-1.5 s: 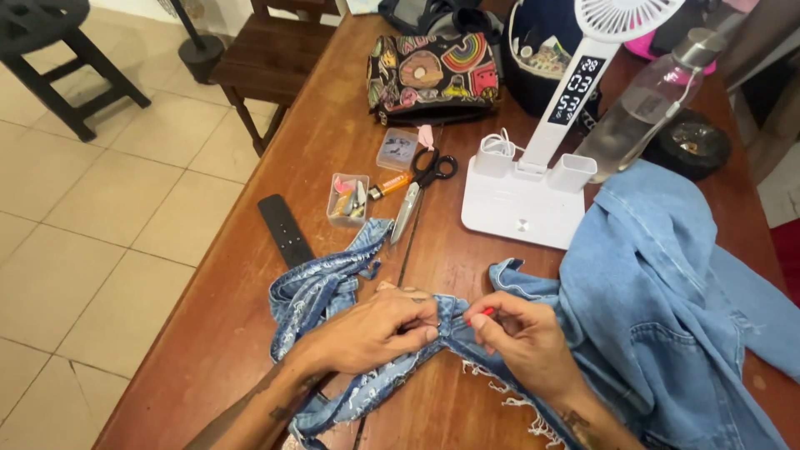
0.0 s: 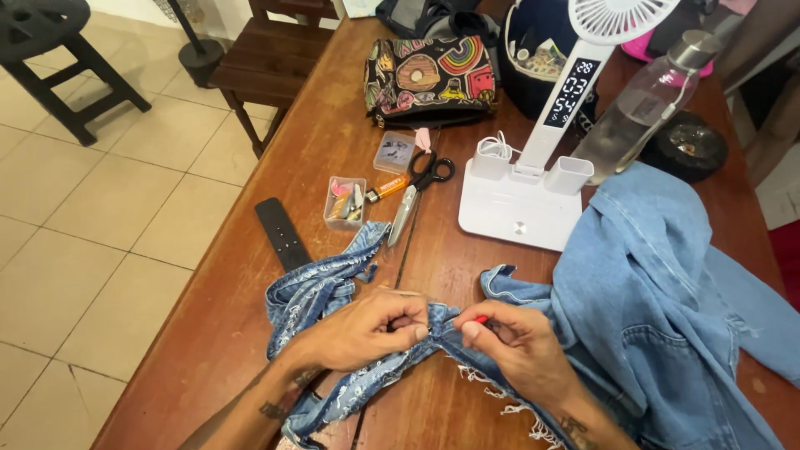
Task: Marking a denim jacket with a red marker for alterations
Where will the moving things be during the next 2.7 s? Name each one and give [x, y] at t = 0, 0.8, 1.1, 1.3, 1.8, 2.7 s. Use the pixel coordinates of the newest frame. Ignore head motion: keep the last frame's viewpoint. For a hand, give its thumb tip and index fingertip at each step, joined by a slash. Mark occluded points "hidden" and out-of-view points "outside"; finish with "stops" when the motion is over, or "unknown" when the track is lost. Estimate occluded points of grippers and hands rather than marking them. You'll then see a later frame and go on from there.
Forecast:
red marker: [478, 321] [501, 302] [500, 297] [504, 292] [483, 305] [473, 323]
left hand: [424, 328]/[403, 337] [415, 356]/[398, 346] [467, 341]/[427, 304] [446, 337]/[430, 323] [438, 332]/[424, 325] [417, 339]/[397, 346]
right hand: [464, 329]/[455, 328] [484, 304]/[482, 295] [482, 300]/[481, 291] [493, 293]/[482, 286] [470, 307]/[463, 309] [458, 330]/[449, 328]

